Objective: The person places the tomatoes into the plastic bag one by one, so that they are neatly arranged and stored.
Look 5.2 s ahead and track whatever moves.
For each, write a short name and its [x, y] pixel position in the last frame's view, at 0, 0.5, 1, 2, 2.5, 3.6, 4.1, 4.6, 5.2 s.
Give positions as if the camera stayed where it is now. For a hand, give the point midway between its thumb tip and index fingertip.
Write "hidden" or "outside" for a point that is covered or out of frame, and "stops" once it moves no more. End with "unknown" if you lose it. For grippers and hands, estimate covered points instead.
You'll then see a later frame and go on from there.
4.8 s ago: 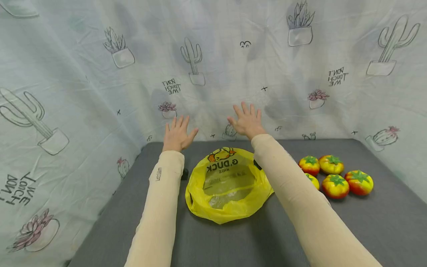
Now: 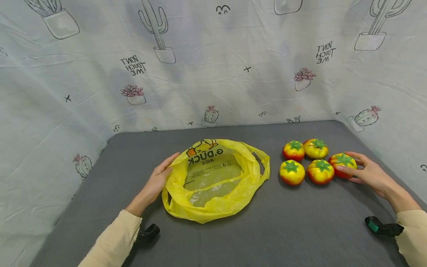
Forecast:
red and yellow tomato: [343, 165] [345, 163] [344, 148] [303, 137] [283, 137] [250, 154] [234, 156] [219, 162] [204, 167]
right hand: [343, 160] [349, 157] [348, 141] [306, 131] [286, 131] [249, 149] [232, 151] [215, 158] [200, 163]

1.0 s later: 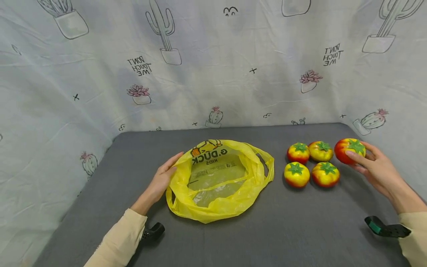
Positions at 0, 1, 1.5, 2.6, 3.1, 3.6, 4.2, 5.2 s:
red and yellow tomato: [350, 151] [309, 140] [289, 139] [255, 156] [239, 157] [224, 162] [208, 167] [205, 167]
right hand: [354, 145] [311, 133] [291, 133] [253, 150] [236, 152] [220, 158] [204, 163] [200, 162]

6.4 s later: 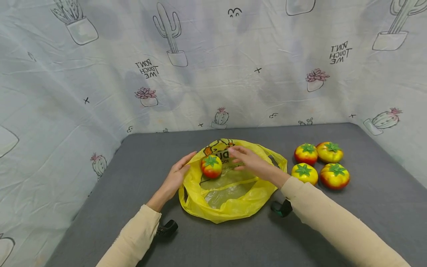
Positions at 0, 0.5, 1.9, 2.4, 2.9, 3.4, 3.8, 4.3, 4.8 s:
red and yellow tomato: [334, 177] [334, 177] [334, 177] [334, 177] [334, 177] [334, 177] [334, 177] [337, 176] [343, 170]
right hand: [227, 149] [245, 140] [336, 134] [360, 144] unknown

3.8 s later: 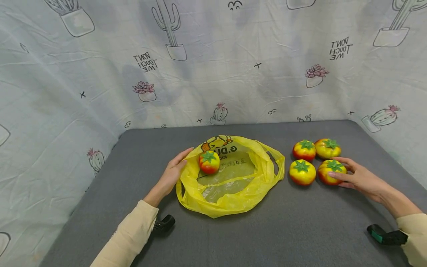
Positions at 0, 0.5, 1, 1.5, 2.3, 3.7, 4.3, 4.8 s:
red and yellow tomato: [332, 173] [335, 172] [341, 166] [338, 156] [304, 146] [260, 149] [248, 153] [246, 154]
right hand: [333, 166] [337, 167] [341, 159] [338, 149] [305, 139] [260, 144] [247, 148] [244, 148]

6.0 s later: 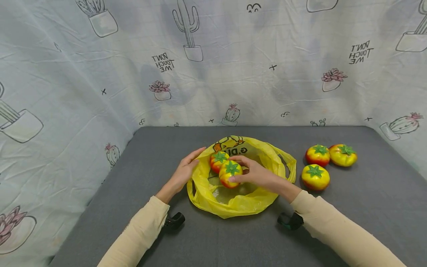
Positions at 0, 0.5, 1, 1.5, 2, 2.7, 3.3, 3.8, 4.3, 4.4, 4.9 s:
red and yellow tomato: [231, 174] [222, 184] [218, 188] stops
right hand: [228, 168] [217, 179] [212, 184] [216, 181] [227, 169] [251, 152] [291, 143] [320, 142] [334, 150] [337, 151] [336, 162]

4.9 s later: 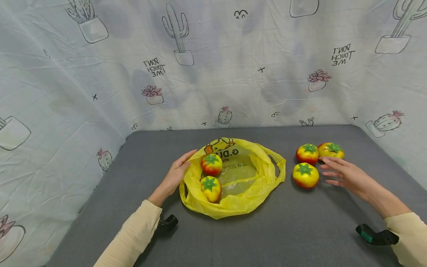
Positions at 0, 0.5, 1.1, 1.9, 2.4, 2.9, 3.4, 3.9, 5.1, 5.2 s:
yellow and red tomato: [306, 176] [306, 176] [305, 176] [308, 175] [308, 166] [299, 156] [286, 151] [270, 149] [239, 161] [238, 162]
right hand: [324, 160] [314, 168] [307, 171] [310, 171] [312, 160] [304, 151] [291, 145] [274, 143] [238, 157] [237, 157]

